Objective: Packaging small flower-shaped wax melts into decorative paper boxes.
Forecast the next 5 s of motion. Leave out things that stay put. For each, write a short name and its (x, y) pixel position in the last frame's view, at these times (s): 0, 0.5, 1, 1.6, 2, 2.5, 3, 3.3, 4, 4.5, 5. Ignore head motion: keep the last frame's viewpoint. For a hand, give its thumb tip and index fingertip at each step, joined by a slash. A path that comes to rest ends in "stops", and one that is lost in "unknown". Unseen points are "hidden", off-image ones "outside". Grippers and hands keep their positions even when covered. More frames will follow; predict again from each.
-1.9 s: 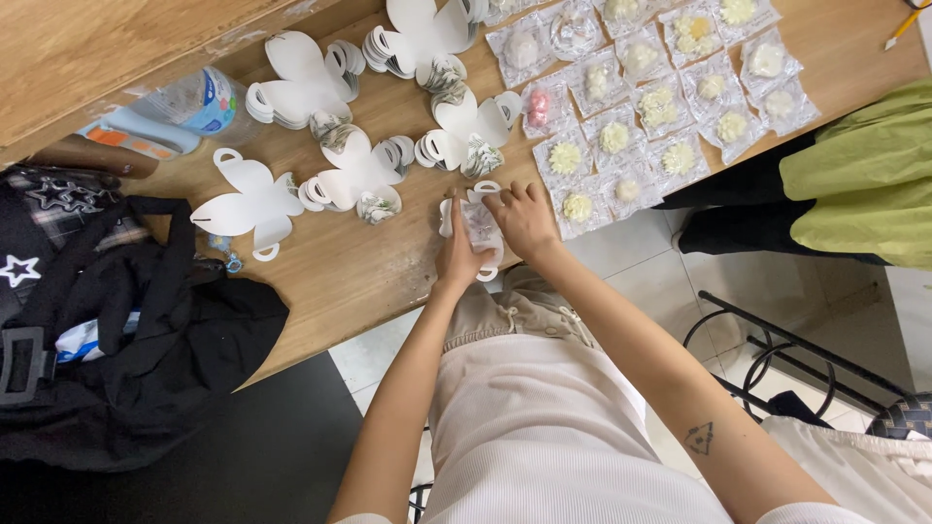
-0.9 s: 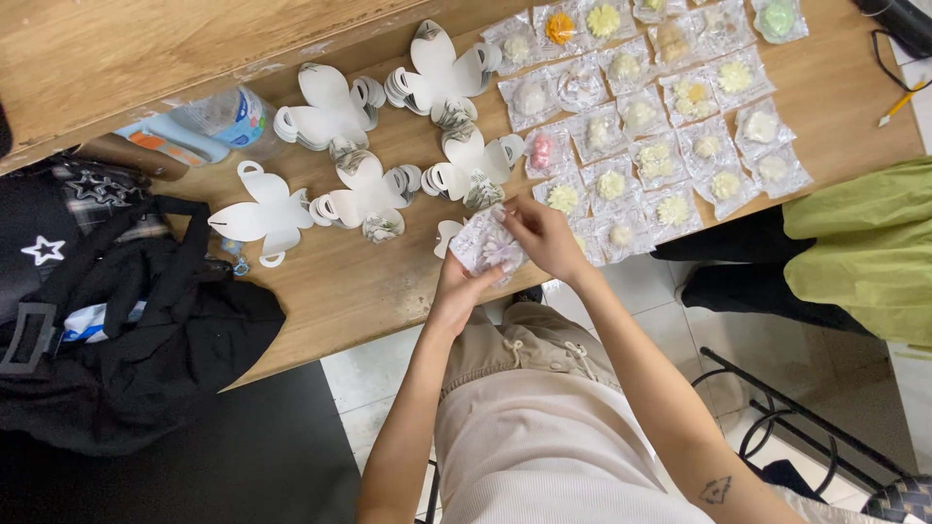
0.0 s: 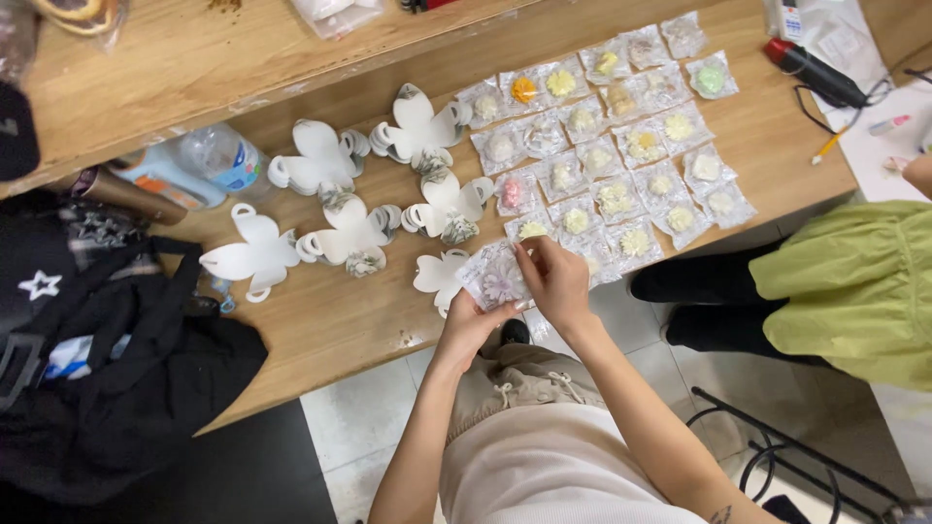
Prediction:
wrapped pale lilac flower wax melt: (497, 278) (520, 308) (610, 283) (710, 166) (700, 135) (695, 129) (694, 123) (694, 125) (690, 135) (697, 129) (703, 127)
left hand: (516, 306)/(505, 270) (539, 338)/(539, 303) (628, 310)/(623, 284) (663, 255)/(626, 248) (571, 295)/(554, 297) (592, 278)/(571, 283) (585, 288)/(568, 293) (587, 287)/(569, 291) (583, 292)/(564, 297) (578, 294)/(559, 300) (593, 281)/(577, 283)
right hand: (517, 250)/(525, 248) (548, 283)/(552, 289) (635, 253)/(638, 272) (734, 153)/(721, 160) (721, 117)/(715, 127) (722, 103)/(728, 109) (709, 91)/(714, 102) (704, 89)/(713, 96) (700, 94)/(707, 99) (721, 102)/(728, 104) (714, 127)/(737, 128)

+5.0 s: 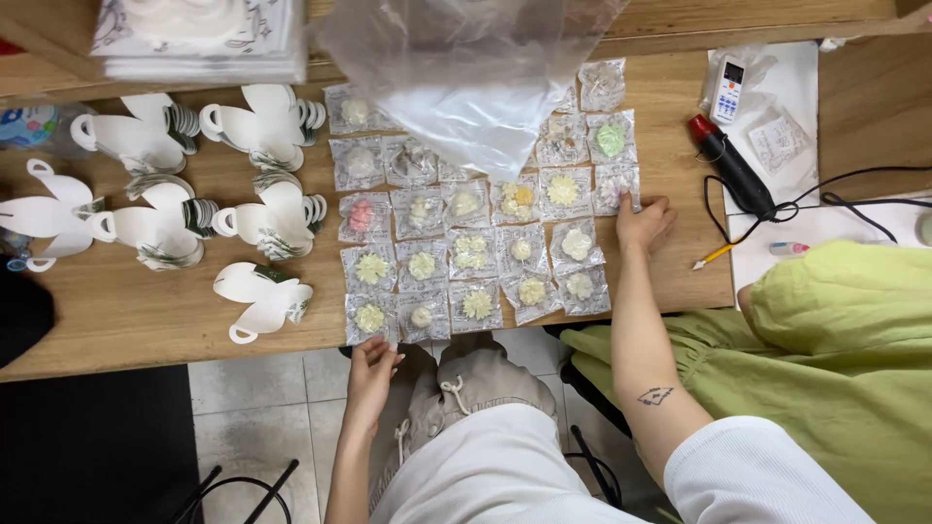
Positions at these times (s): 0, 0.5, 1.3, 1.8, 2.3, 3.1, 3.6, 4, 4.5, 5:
petal-shaped paper box with leaf print: (265, 300) (265, 300) (265, 300) (264, 298) (321, 224) (289, 198) (257, 193) (300, 200) (295, 193) (269, 203)
left hand: (386, 346)/(380, 338) outside unknown
right hand: (624, 193)/(650, 202) (444, 230)/(448, 222) (280, 284)/(301, 252) (276, 281)/(276, 267) (321, 239)/(331, 243) (307, 210)/(312, 210) (264, 199)/(285, 168) (332, 205)/(344, 189) (332, 202)/(344, 191) (310, 215)/(334, 191)

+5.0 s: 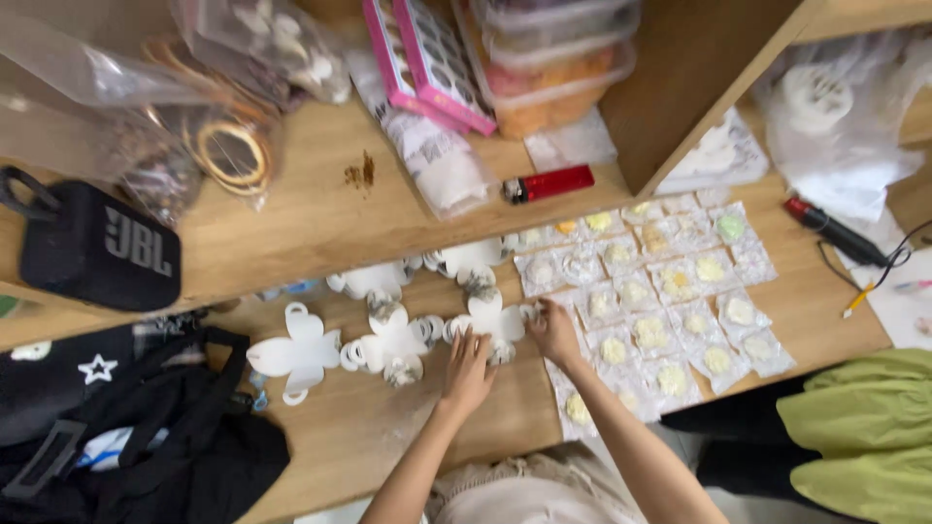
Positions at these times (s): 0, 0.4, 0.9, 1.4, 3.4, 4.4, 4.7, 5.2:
petal-shaped paper box with leaf print: hidden hidden hidden hidden hidden (554, 437) (554, 506) (517, 433)
left hand: (494, 370)/(488, 336) (524, 377)/(516, 351) (433, 402)/(412, 363) (427, 413)/(397, 392) unknown
right hand: (527, 323)/(541, 300) (520, 329)/(512, 315) (456, 337)/(438, 306) (439, 377)/(411, 345) unknown

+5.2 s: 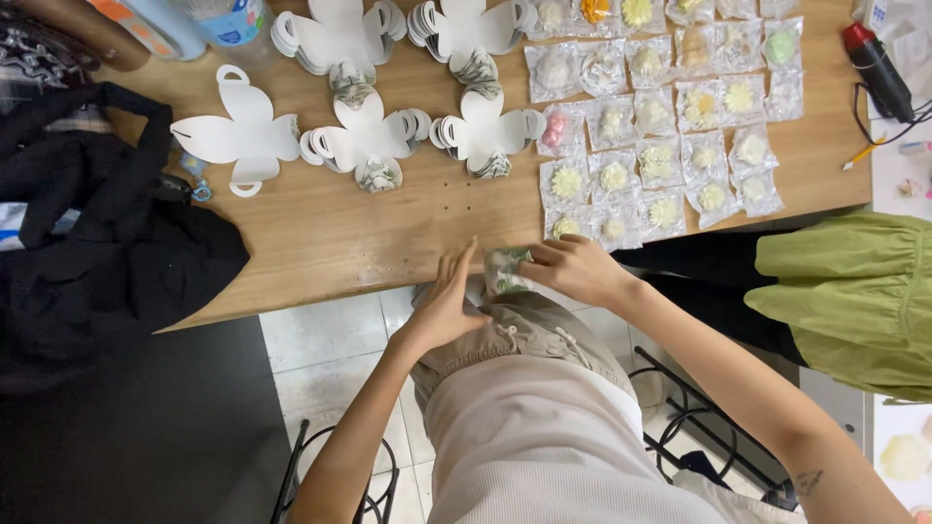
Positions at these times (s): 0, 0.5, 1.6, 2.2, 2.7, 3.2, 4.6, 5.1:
petal-shaped paper box with leaf print: (508, 271) (481, 223) (484, 227) (491, 226) (494, 233) (496, 230) (471, 221) (467, 225)
left hand: (489, 319)/(475, 245) (466, 226)/(458, 232) (472, 221)/(464, 229) (478, 227)/(472, 232) (484, 230)/(479, 236) (494, 228)/(488, 230) (474, 225)/(450, 187) (470, 230)/(454, 196)
right hand: (542, 275)/(524, 265) (492, 229)/(500, 219) (498, 234)/(499, 224) (509, 239)/(499, 232) (510, 241)/(497, 232) (505, 240)/(511, 232) (517, 260)/(501, 259) (513, 276)/(507, 277)

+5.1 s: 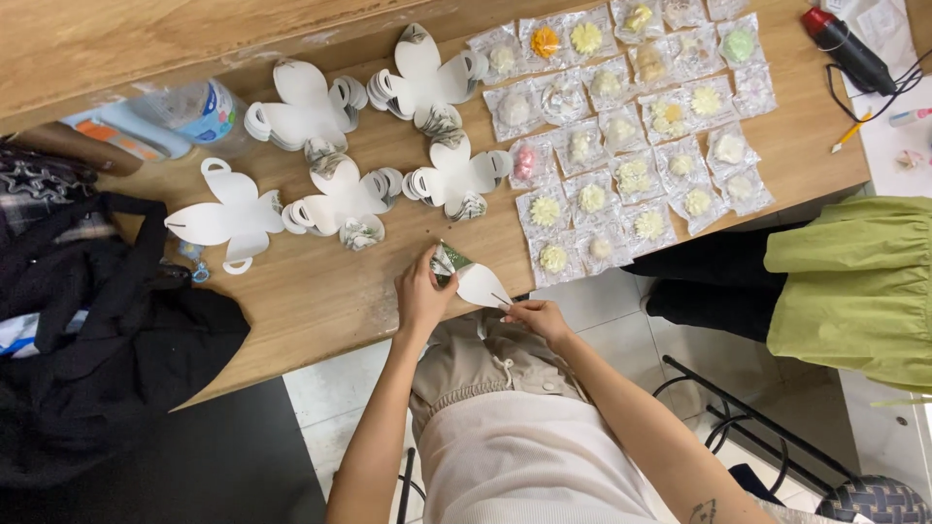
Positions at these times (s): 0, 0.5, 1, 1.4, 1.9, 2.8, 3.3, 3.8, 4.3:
petal-shaped paper box with leaf print: (454, 268) (452, 265) (453, 265) (457, 268) (461, 270) (472, 274) (485, 274) (468, 275) (466, 287)
left hand: (455, 274)/(435, 244) (440, 281)/(443, 244) (461, 282)/(456, 287) (454, 277)/(450, 278) (457, 271)/(451, 272) (487, 280)/(480, 282) (472, 267)/(465, 274) (460, 271)/(455, 263) (481, 315)/(463, 252)
right hand: (510, 309)/(506, 311) (488, 271)/(474, 254) (474, 273)/(470, 267) (478, 276)/(476, 270) (477, 278)/(480, 272) (497, 297)/(503, 270) (512, 295)/(517, 274) (499, 286)/(499, 264) (489, 286)/(490, 251)

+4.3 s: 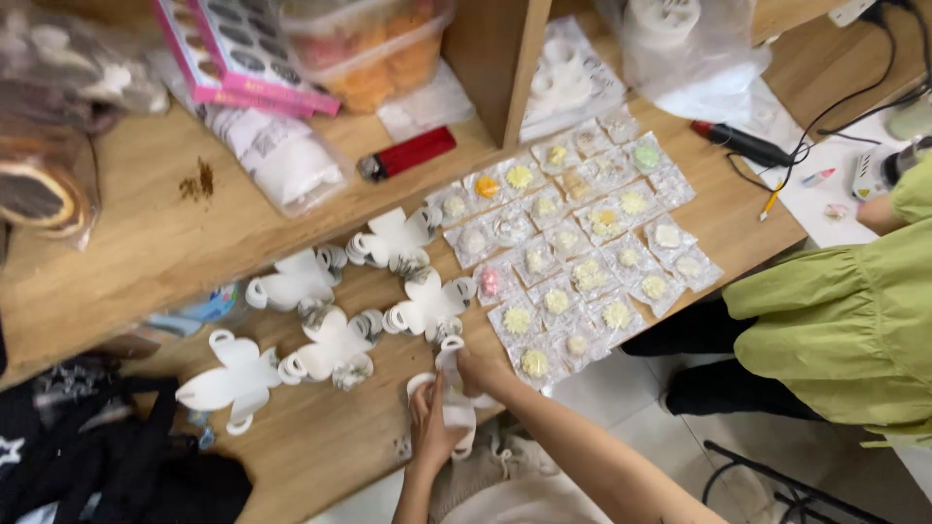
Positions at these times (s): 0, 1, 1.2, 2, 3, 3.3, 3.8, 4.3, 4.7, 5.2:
petal-shaped paper box with leaf print: (451, 400) (426, 406) (426, 406) (426, 406) (426, 406) (426, 406) (431, 400) (438, 370) (435, 298) (434, 303)
wrapped cream flower wax melt: (456, 381) (444, 382) (462, 373) (597, 316) (678, 223) (689, 211) (670, 218) stops
left hand: (468, 427)/(439, 368) (428, 374)/(438, 366) (440, 367)/(454, 359) (562, 309)/(573, 323) (549, 387)/(544, 382) (511, 398)/(505, 393) (421, 422)/(413, 411) (399, 402)/(387, 384) (406, 316)/(384, 292) (408, 311)/(409, 290)
right hand: (474, 396)/(470, 361) (455, 365)/(452, 364) (475, 347)/(480, 351) (612, 280)/(617, 296) (697, 220)/(699, 229) (713, 218)/(725, 221) (502, 363)/(493, 348) (465, 381)/(461, 359) (448, 326)/(449, 300) (433, 337)/(428, 323)

